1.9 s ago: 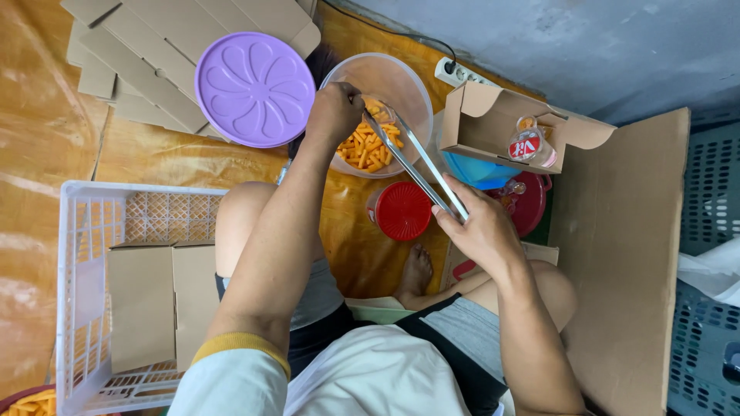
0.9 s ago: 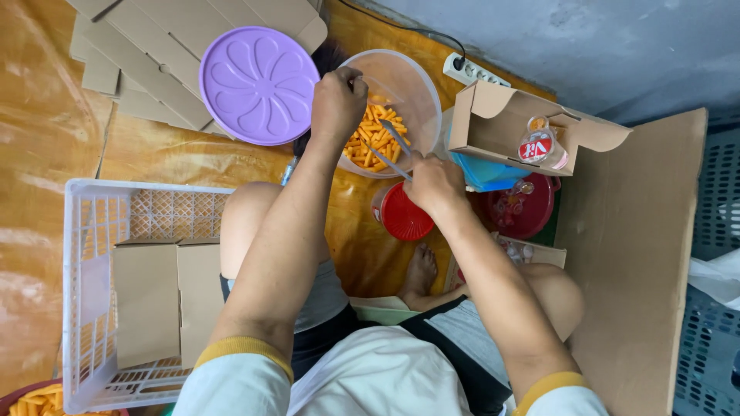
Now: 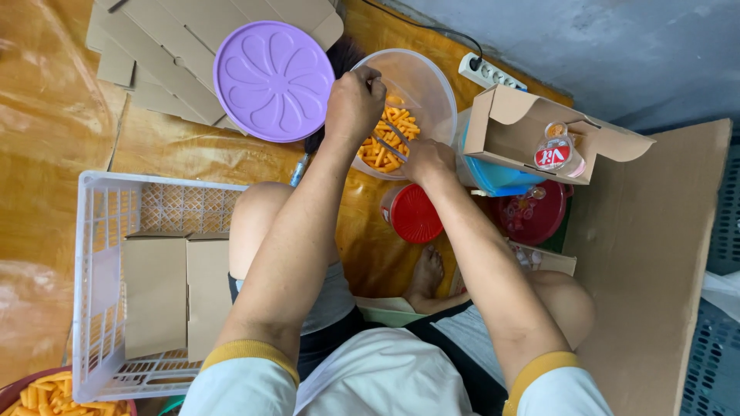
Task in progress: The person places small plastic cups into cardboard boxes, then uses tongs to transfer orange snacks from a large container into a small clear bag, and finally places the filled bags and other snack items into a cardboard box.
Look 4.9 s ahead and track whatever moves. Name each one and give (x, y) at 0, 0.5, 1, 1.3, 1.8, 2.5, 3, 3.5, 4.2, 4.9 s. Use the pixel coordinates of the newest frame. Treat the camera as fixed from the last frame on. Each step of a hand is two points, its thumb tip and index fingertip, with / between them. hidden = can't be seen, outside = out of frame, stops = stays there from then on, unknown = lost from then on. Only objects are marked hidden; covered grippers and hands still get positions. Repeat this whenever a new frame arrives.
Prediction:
metal tongs: (401, 150) (405, 152) (418, 165) (461, 196) (445, 175) (420, 164) (417, 153) (411, 148) (398, 159) (392, 160)
right hand: (408, 165)/(419, 161) (396, 173)/(418, 166) (437, 200)/(436, 175) (484, 249)/(490, 213) (465, 228)/(472, 191) (432, 191)/(437, 191) (429, 175)/(442, 177) (398, 174)/(430, 177) (404, 174)/(423, 183) (403, 178)/(415, 169)

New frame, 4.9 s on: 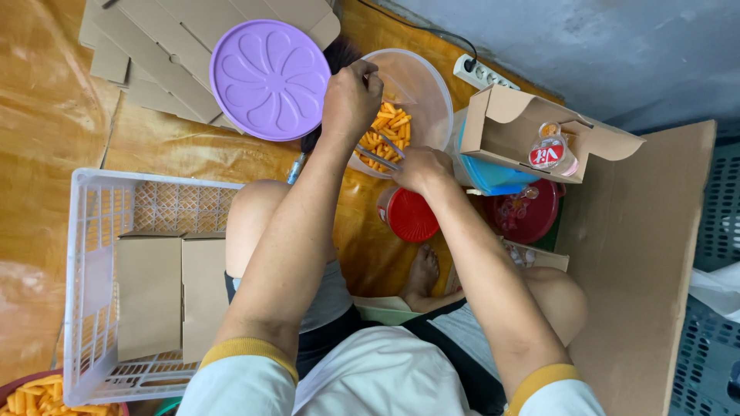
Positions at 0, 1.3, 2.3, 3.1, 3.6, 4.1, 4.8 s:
metal tongs: (388, 157) (421, 176) (435, 159) (445, 156) (423, 166) (407, 153) (402, 145)
small clear zip bag: (391, 96) (389, 101) (393, 114) (393, 113) (388, 98) stops
left hand: (369, 79)/(369, 74) (368, 80)/(367, 75) (382, 95)/(386, 103) (378, 97)/(384, 104) (370, 77)/(370, 72) stops
right hand: (400, 174)/(411, 166) (444, 217)/(443, 197) (452, 214)/(462, 185) (458, 216)/(472, 185) (439, 204)/(453, 176) (428, 169)/(428, 168) (424, 165)/(427, 164)

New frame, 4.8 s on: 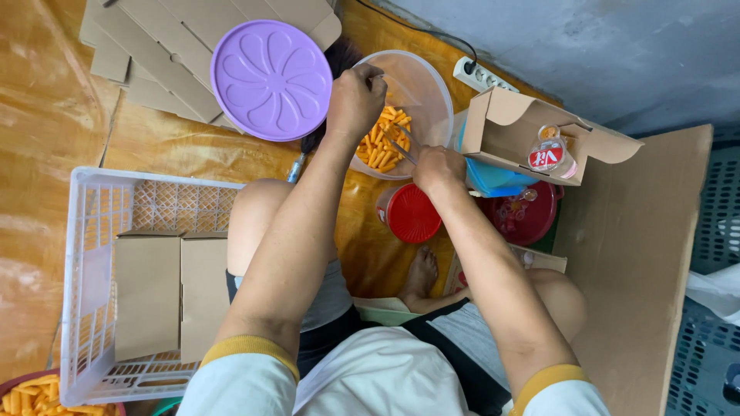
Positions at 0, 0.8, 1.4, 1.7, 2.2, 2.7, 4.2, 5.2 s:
metal tongs: (406, 148) (424, 168) (448, 166) (438, 170) (457, 176) (408, 158) (443, 177) (445, 183)
small clear zip bag: (393, 98) (395, 102) (394, 109) (392, 116) (394, 107) (394, 100) (392, 115) (374, 105)
left hand: (373, 83)/(375, 77) (375, 83)/(374, 79) (379, 89)/(382, 93) (379, 90)/(384, 94) (375, 75)/(379, 76) (373, 81)/(374, 80) (378, 89)/(382, 92) (352, 77)/(363, 81)
right hand: (427, 168)/(430, 167) (438, 200)/(444, 183) (459, 227)/(474, 198) (450, 229)/(465, 197) (464, 223)/(482, 199) (424, 180)/(430, 171) (457, 234)/(470, 204) (452, 238)/(471, 210)

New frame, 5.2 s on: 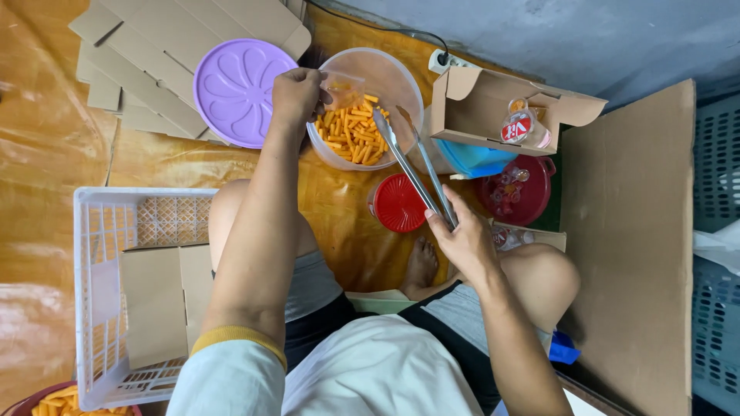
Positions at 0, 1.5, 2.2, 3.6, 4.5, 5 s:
metal tongs: (417, 165) (409, 202) (436, 210) (473, 200) stops
small clear zip bag: (340, 102) (344, 112) (342, 121) (400, 214) (396, 205) (389, 209)
left hand: (314, 78)/(326, 81) (323, 100)/(325, 100) (325, 104)/(327, 105) (405, 167)/(403, 184) (399, 170)/(398, 172) (399, 166)/(399, 173)
right hand: (430, 217)/(446, 188) (388, 235)/(409, 225) (422, 206)/(418, 213) (433, 190)/(432, 190) stops

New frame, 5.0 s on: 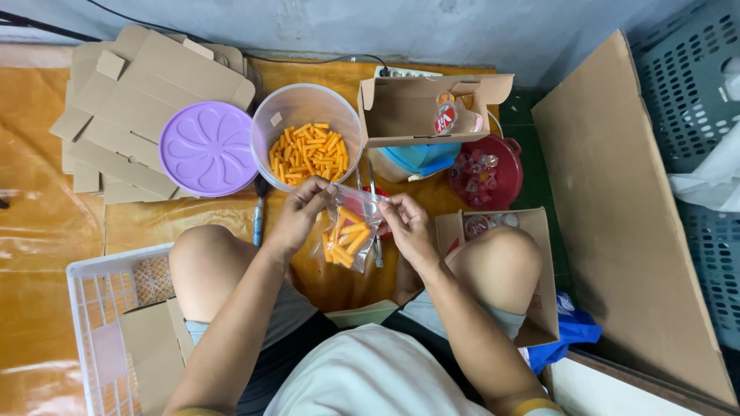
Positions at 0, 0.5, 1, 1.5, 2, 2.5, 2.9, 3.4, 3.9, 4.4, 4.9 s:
small clear zip bag: (348, 230) (412, 145) (398, 107) (392, 115) (392, 119) stops
round purple lid: (210, 149) (210, 149) (210, 149) (210, 149) (210, 149) (210, 149) (210, 149) (210, 149) (210, 149) (197, 155) (182, 125)
left hand: (331, 189)/(334, 195) (324, 180)/(328, 186) (325, 187)/(326, 189) (328, 192)/(327, 194) (324, 195)/(323, 198) (317, 191)/(321, 219) (352, 225)/(345, 242) (191, 167)/(197, 146) (191, 188)/(188, 199) (188, 197)/(191, 198) (153, 175)/(142, 178)
right hand: (381, 203)/(381, 204) (454, 154)/(452, 157) (432, 118)/(431, 117) (385, 129)/(386, 115) (413, 131)/(410, 124) (525, 183)/(520, 172) (498, 182)/(493, 177) (534, 202)/(534, 185) (508, 243)/(509, 236) (502, 237)/(505, 232) (501, 235)/(506, 231)

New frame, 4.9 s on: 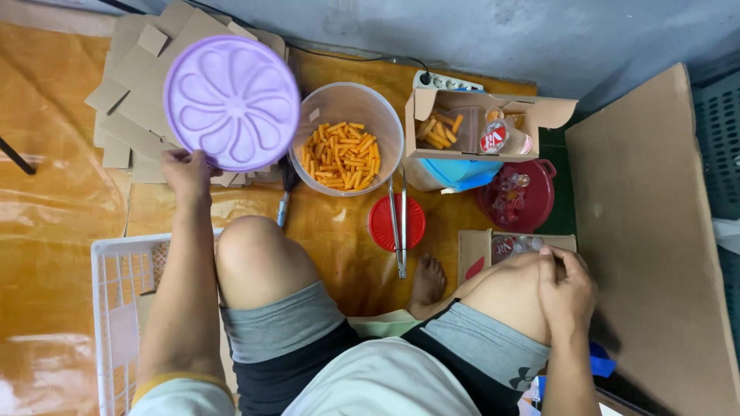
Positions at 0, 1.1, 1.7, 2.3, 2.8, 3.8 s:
round purple lid: (232, 104) (344, 138) (344, 137) (347, 144) stops
open cardboard snack box: (478, 124) (478, 124) (478, 124) (471, 129) (465, 129) (341, 137)
left hand: (197, 150)/(184, 151) (285, 131)/(275, 132) (286, 116)/(270, 118) (416, 149)/(392, 119) (415, 152)/(400, 122) (287, 159)/(277, 131)
right hand: (542, 255)/(546, 252) (540, 258)/(543, 254) (528, 254)/(535, 253) (531, 152)/(536, 145) (524, 157)/(528, 148) (389, 166)/(402, 153)

